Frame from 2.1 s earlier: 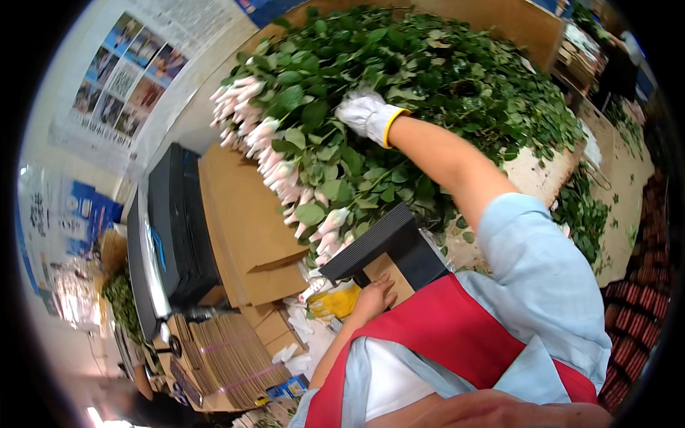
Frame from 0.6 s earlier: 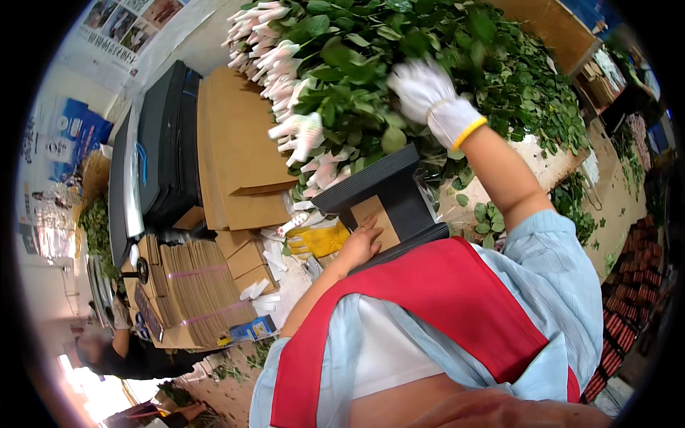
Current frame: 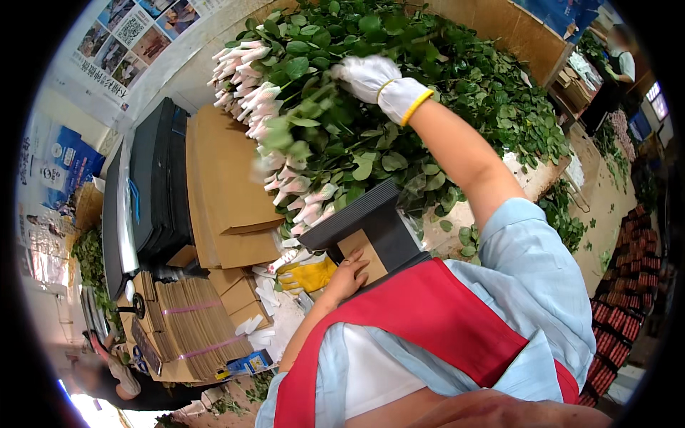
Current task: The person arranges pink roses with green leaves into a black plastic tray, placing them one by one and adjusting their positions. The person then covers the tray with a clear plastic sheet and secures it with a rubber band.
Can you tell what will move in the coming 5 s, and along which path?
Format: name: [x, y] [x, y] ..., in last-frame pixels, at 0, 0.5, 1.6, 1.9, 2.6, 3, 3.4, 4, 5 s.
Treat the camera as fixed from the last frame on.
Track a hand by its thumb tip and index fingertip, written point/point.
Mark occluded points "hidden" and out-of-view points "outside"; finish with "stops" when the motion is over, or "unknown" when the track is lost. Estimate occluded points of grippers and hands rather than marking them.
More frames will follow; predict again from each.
pink rose with leafy stem: [291, 131] [372, 265] [371, 256] [371, 259] [373, 269] [371, 276] stops
bunch of pink roses in white nets: hidden hidden [245, 110] [283, 167] [369, 222] [357, 259] [375, 257] [375, 246] [377, 239]
left hand: [366, 276]/[368, 261] [358, 272]/[365, 272] [361, 271]/[358, 256] [360, 271]/[358, 256] [365, 280]/[368, 265] [369, 283]/[370, 271] [363, 283]/[369, 276] [367, 286]/[371, 277] [368, 275]/[365, 261]
right hand: [350, 79]/[343, 73] [414, 142]/[401, 137] [308, 55]/[302, 53] [327, 107]/[314, 98] [459, 135]/[441, 102] [393, 267]/[379, 256] [391, 264]/[386, 259] [394, 247]/[377, 230] [401, 231]/[395, 230]

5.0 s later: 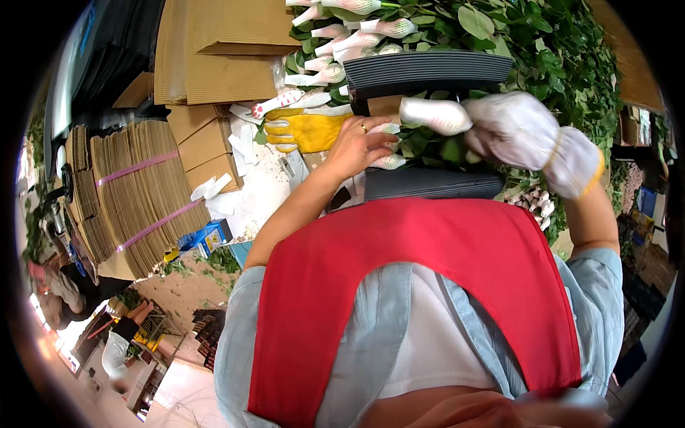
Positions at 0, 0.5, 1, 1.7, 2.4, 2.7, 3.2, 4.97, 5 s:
bunch of pink roses in white nets: [439, 123] [396, 129] [403, 134] [392, 131] [395, 129] [394, 127] [395, 128] [392, 136] [392, 135]
left hand: [389, 156]/[392, 138] [376, 149]/[384, 126] [375, 137]/[380, 125] [361, 140]/[359, 113] [358, 139]/[352, 123] [375, 127]/[354, 105] [371, 109]/[361, 107] [387, 151]/[395, 131] [386, 150]/[393, 131]
right hand: [477, 131]/[467, 125] [409, 119]/[401, 113] [479, 134]/[476, 120] [420, 159]/[389, 115] [424, 154]/[390, 111] [423, 156]/[391, 109] [425, 157]/[395, 109] [405, 123]/[406, 118] [405, 126]/[406, 121]

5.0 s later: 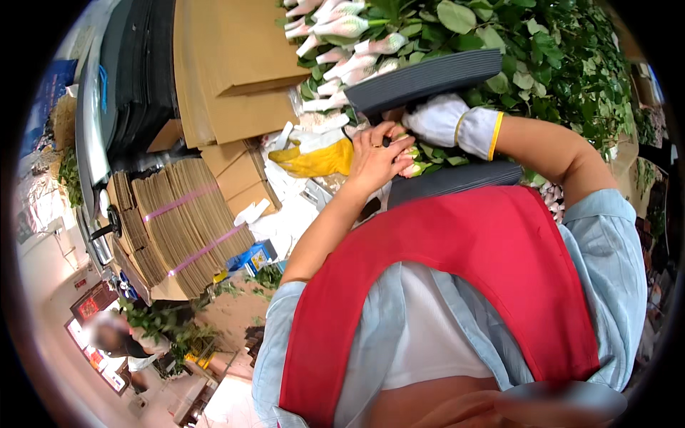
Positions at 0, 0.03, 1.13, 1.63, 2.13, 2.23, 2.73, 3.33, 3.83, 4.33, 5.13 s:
pink rose with leafy stem: hidden hidden hidden [408, 122] [412, 116] [398, 116] [400, 119] [402, 115] [396, 121] [392, 115] [399, 115]
left hand: [408, 160]/[411, 140] [407, 158]/[410, 139] [401, 148]/[389, 119] [405, 144]/[401, 126] [401, 140]/[401, 132] [400, 139]/[401, 127] [402, 140]/[405, 124] [410, 143]/[402, 122] [403, 148]/[399, 125] [395, 144]/[398, 121] [416, 158]/[405, 136]

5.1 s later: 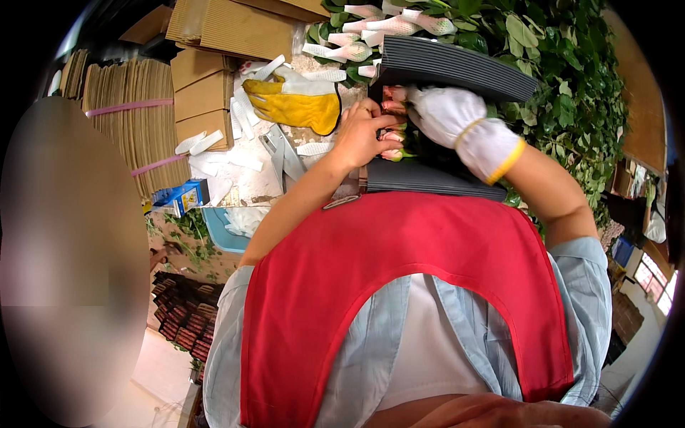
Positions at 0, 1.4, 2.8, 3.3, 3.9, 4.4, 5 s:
black corrugated wrapping sheet: [455, 73] [455, 73] [458, 98] [458, 38] [456, 29] [472, 45] [445, 71]
small brown cardboard piece: [201, 98] [201, 98] [201, 98] [201, 98] [203, 106] [206, 97] [405, 128]
left hand: [396, 144]/[394, 119] [391, 142]/[394, 116] [394, 120]/[385, 136] [401, 155]/[405, 108] [413, 149]/[424, 103] [417, 152]/[427, 114] [392, 152]/[403, 106]
right hand: [416, 110]/[418, 96] [412, 158]/[418, 158] [489, 173]/[477, 150] [366, 140]/[343, 123] [240, 88]/[236, 80] [240, 102]/[237, 97] [426, 134]/[428, 136]

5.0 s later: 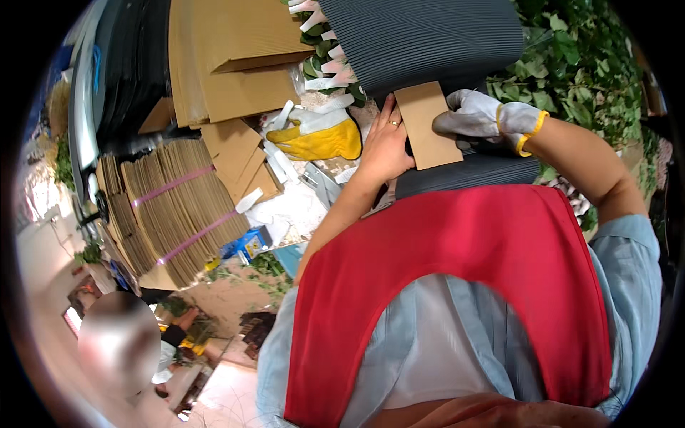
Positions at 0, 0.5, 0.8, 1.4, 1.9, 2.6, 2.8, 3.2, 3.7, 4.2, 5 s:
black corrugated wrapping sheet: [433, 59] [434, 52] [431, 42] stops
small brown cardboard piece: [427, 125] [432, 125] [414, 106] [425, 124] [428, 121] [437, 122] [434, 126] [435, 128] [436, 129] [437, 117] [437, 117]
leafy rose in white net sleeve: hidden hidden hidden hidden hidden hidden outside outside outside [423, 139] [426, 145]
left hand: [423, 152]/[416, 104] [423, 160]/[422, 105] [410, 161]/[416, 105] [419, 154]/[421, 145] [414, 151]/[418, 142] [409, 146]/[414, 137] [411, 145]/[414, 138] [413, 149]/[417, 142] [408, 137]/[413, 135] [396, 159]/[409, 139] [411, 162]/[412, 142]
right hand: [444, 126]/[448, 126] [449, 127]/[457, 126] [432, 155]/[433, 147] outside unknown

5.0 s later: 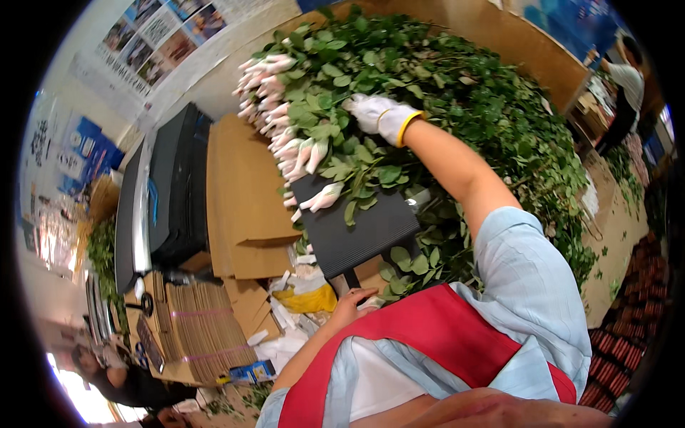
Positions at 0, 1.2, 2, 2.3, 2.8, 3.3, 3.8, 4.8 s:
leafy rose in white net sleeve: [323, 144] [388, 281] [385, 290] [386, 290] [380, 288] [381, 284] [385, 282] [382, 291]
pair of leafy roses in white nets: hidden hidden [354, 45] [294, 87] [293, 150] [278, 232] [337, 166] [315, 107]
left hand: [376, 309]/[375, 295] [374, 304]/[380, 293] [375, 312]/[373, 289] [375, 312]/[372, 288] [373, 309]/[366, 284] [372, 308]/[370, 283] stops
right hand: [364, 117]/[351, 108] [461, 263]/[454, 256] [413, 42]/[409, 37] [369, 54]/[358, 57] [356, 104]/[355, 102] [298, 179]/[294, 169] [404, 141]/[400, 140] [387, 91]/[385, 88]

